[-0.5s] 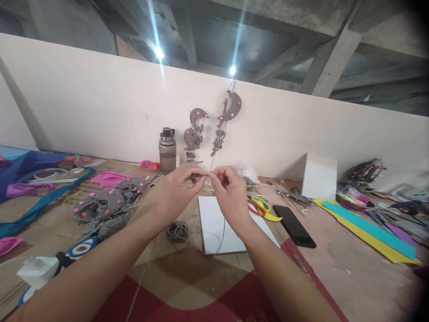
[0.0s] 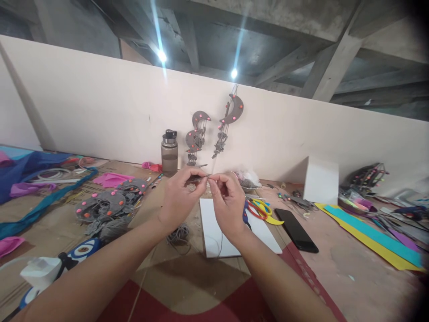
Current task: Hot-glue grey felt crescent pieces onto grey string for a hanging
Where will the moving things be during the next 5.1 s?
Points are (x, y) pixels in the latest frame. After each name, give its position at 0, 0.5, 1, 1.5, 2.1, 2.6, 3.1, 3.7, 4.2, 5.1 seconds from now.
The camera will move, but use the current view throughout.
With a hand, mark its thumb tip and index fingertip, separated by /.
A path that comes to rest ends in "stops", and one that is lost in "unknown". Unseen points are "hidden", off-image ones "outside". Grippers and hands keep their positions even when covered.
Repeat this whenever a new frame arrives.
grey felt crescent: (200, 168) (210, 185) (207, 187) (193, 181) (186, 184) (190, 190) (189, 194) (190, 197) (191, 199) (191, 202)
grey string: (222, 234) (224, 233) (225, 233) (222, 228) (198, 233) (201, 228) (199, 231) stops
red and yellow handled scissors: (256, 208) (256, 208) (256, 208) (256, 208) (256, 208) hidden hidden (214, 221) (218, 217) (217, 221)
left hand: (205, 178)/(205, 176) (211, 177)/(209, 177) (209, 175)/(207, 180) (192, 168)/(191, 172) (190, 170)/(188, 174) (195, 173)/(194, 177) (192, 176)/(190, 181) (192, 185)/(193, 189) (192, 185)/(192, 189) (191, 190)/(190, 190)
right hand: (212, 181)/(208, 181) (217, 184)/(210, 178) (216, 185)/(207, 180) (212, 186)/(210, 185) (253, 204)/(251, 205) (253, 205)/(252, 202) unknown

